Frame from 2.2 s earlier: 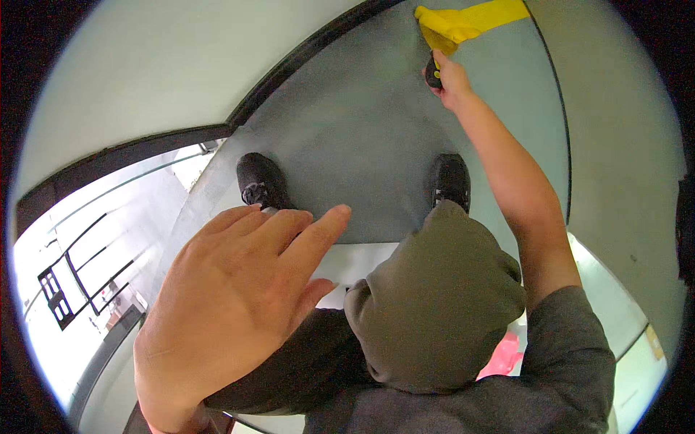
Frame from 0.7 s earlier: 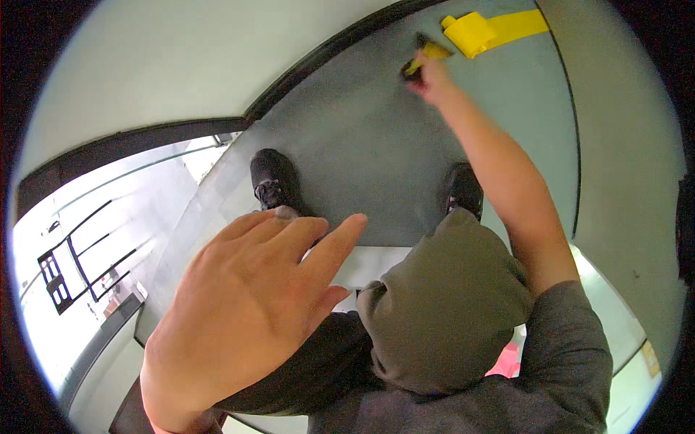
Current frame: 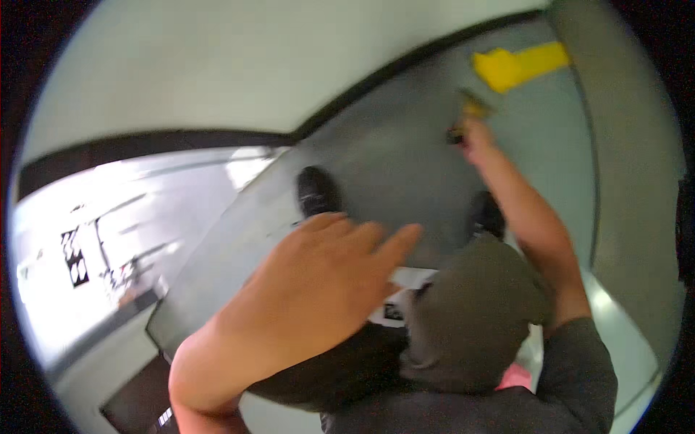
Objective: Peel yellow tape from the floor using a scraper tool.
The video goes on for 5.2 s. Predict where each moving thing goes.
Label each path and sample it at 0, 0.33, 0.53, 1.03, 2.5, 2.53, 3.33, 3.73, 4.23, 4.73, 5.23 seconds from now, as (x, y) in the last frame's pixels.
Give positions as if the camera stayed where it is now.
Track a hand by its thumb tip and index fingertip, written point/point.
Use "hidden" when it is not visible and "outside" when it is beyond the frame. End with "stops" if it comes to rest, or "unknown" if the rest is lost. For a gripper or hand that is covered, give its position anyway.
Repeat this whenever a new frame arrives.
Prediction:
metal scraper with black and yellow handle: (466, 118) (481, 96) (457, 121) (451, 99) (494, 101) (494, 98) (441, 99) (459, 114) (483, 152) (483, 95) (505, 104)
left hand: (386, 289)/(409, 231) (388, 284)/(413, 220) (391, 280)/(419, 216) (390, 285)/(417, 220) (385, 285)/(409, 219) (385, 285)/(409, 219) (385, 280)/(404, 212) (385, 284)/(406, 218) (388, 297)/(419, 235) (361, 315)/(388, 260) outside
right hand: (465, 113)/(462, 117) (480, 87)/(472, 95) (457, 109)/(452, 120) (449, 92)/(446, 100) (480, 97)/(475, 104) (481, 94)/(477, 101) (438, 84)/(433, 94) (457, 104)/(451, 112) (478, 149)/(474, 162) (479, 90)/(476, 100) (500, 99)/(494, 109)

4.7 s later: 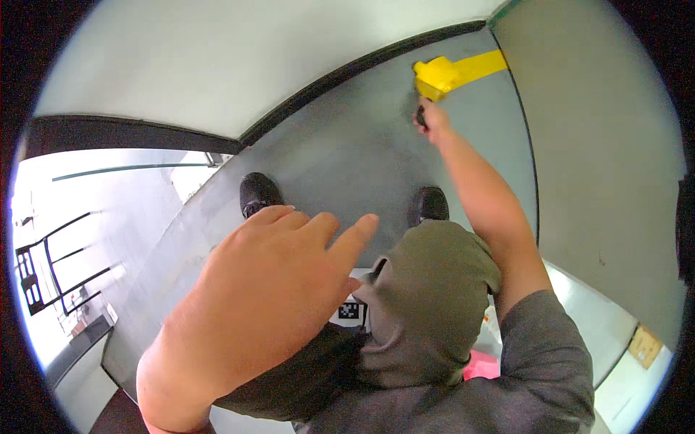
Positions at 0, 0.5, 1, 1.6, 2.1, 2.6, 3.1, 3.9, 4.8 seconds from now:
metal scraper with black and yellow handle: (426, 103) (446, 111) (412, 132) (436, 106) (400, 122) (393, 97) (412, 87) (408, 124) (408, 93)
yellow floor tape: (451, 73) (454, 70) (455, 73) (465, 72) (474, 69) (474, 69) (466, 65) (470, 70) (458, 69)
left hand: (338, 286)/(360, 226) outside outside outside (532, 401)/(497, 399) (431, 269)/(448, 245) (406, 258)/(437, 229) (389, 266)/(420, 229) (397, 262)/(425, 214)
right hand: (422, 98)/(419, 108) (441, 106)/(435, 115) (409, 130)/(405, 141) (424, 104)/(421, 114) (395, 120)/(393, 129) (391, 92)/(384, 100) (411, 81)/(407, 88) (403, 117)/(397, 126) (405, 85)/(401, 92)

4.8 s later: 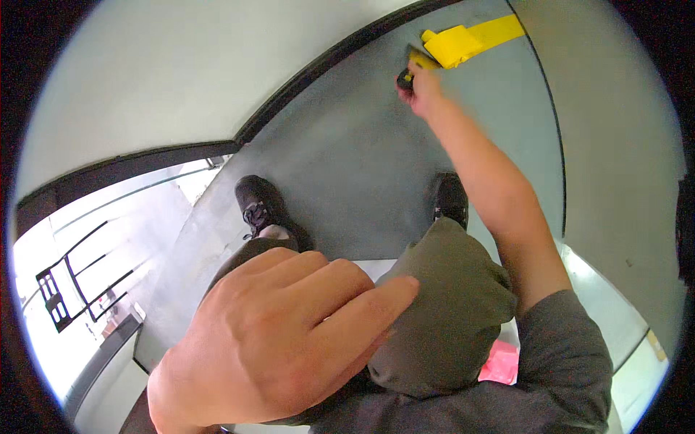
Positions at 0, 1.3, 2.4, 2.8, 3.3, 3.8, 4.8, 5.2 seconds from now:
metal scraper with black and yellow handle: (414, 68) (421, 113) (439, 90) (448, 86) (455, 62) (411, 102) (408, 103) (439, 96)
yellow floor tape: (466, 41) (473, 43) (473, 43) (473, 43) (481, 36) (473, 40) stops
left hand: (367, 334)/(400, 286) (376, 358)/(410, 310) (443, 400)/(514, 293) (450, 408)/(521, 297) unknown
right hand: (409, 59)/(406, 68) (416, 112)/(411, 123) (434, 86)/(426, 97) (433, 88)/(430, 103) (450, 53)/(445, 61) (401, 100)/(396, 113) (405, 93)/(400, 105) (433, 88)/(426, 98)

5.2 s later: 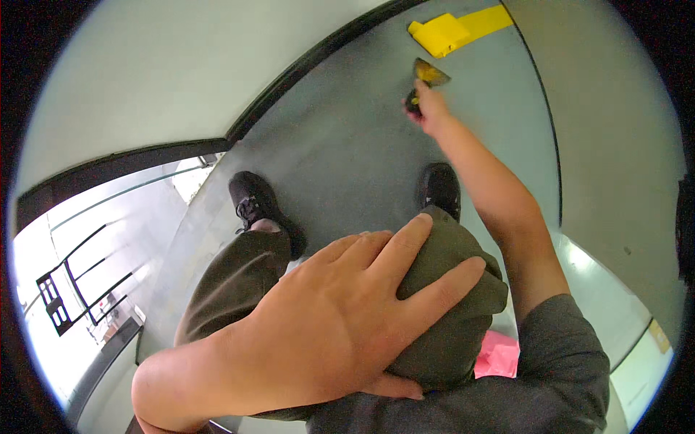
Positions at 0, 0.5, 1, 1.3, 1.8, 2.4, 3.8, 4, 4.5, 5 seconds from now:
metal scraper with black and yellow handle: (422, 86) (403, 61) (401, 60) (404, 84) (403, 92) (383, 95) (396, 86) (399, 79) (405, 93) (405, 93)
left hand: (412, 380)/(479, 263) (403, 375)/(471, 255) (409, 375)/(470, 252) (405, 385)/(466, 261) (413, 389)/(472, 263) (412, 384)/(474, 261) (398, 378)/(456, 257) (404, 380)/(463, 260) (394, 378)/(462, 263) (394, 376)/(458, 260)
right hand: (415, 78)/(410, 88) (394, 54)/(391, 63) (393, 57)/(389, 68) (399, 82)/(397, 94) (401, 88)/(399, 100) (375, 94)/(373, 105) (383, 88)/(380, 97) (392, 85)/(389, 94) (399, 93)/(395, 104) (397, 96)/(397, 109)

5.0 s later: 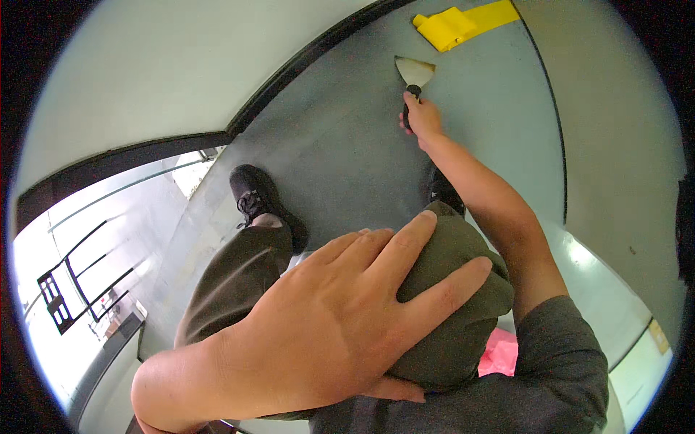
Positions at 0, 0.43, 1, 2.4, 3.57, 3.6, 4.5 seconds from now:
metal scraper with black and yellow handle: (413, 88) (443, 50) (384, 90) (416, 85) (397, 78) (401, 69) (389, 86)
right hand: (405, 91)/(405, 104) (434, 43)/(428, 54) (372, 86)/(367, 99) (409, 84)/(404, 95) (385, 80)/(386, 90) (395, 69)/(394, 79) (381, 84)/(380, 95)

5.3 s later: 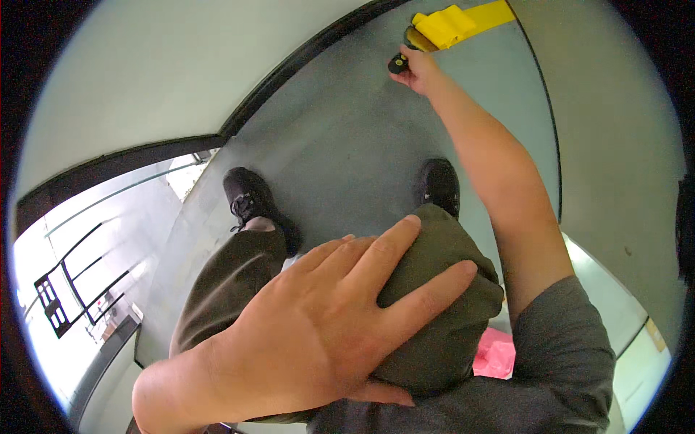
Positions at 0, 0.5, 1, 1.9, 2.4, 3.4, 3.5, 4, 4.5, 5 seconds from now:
metal scraper with black and yellow handle: (409, 51) (408, 50) (411, 53) (373, 88) (390, 80) (375, 61) (370, 69) (382, 89) (396, 90) (379, 83)
yellow floor tape: (457, 24) (454, 24) (457, 24) (440, 27) stops
left hand: (404, 393)/(470, 269) (403, 392)/(470, 268) (403, 395)/(468, 272) (395, 395)/(454, 272) (397, 395)/(458, 274) (385, 381)/(446, 262) (392, 388)/(447, 268) (389, 390)/(449, 272) (399, 392)/(459, 274) (391, 383)/(454, 262)
right hand: (403, 47)/(400, 55) (400, 47)/(396, 57) (396, 52)/(392, 59) (363, 87)/(359, 101) (381, 80)/(378, 91) (368, 50)/(359, 61) (367, 58)/(361, 69) (373, 83)/(369, 95) (392, 86)/(385, 99) (369, 79)/(366, 90)

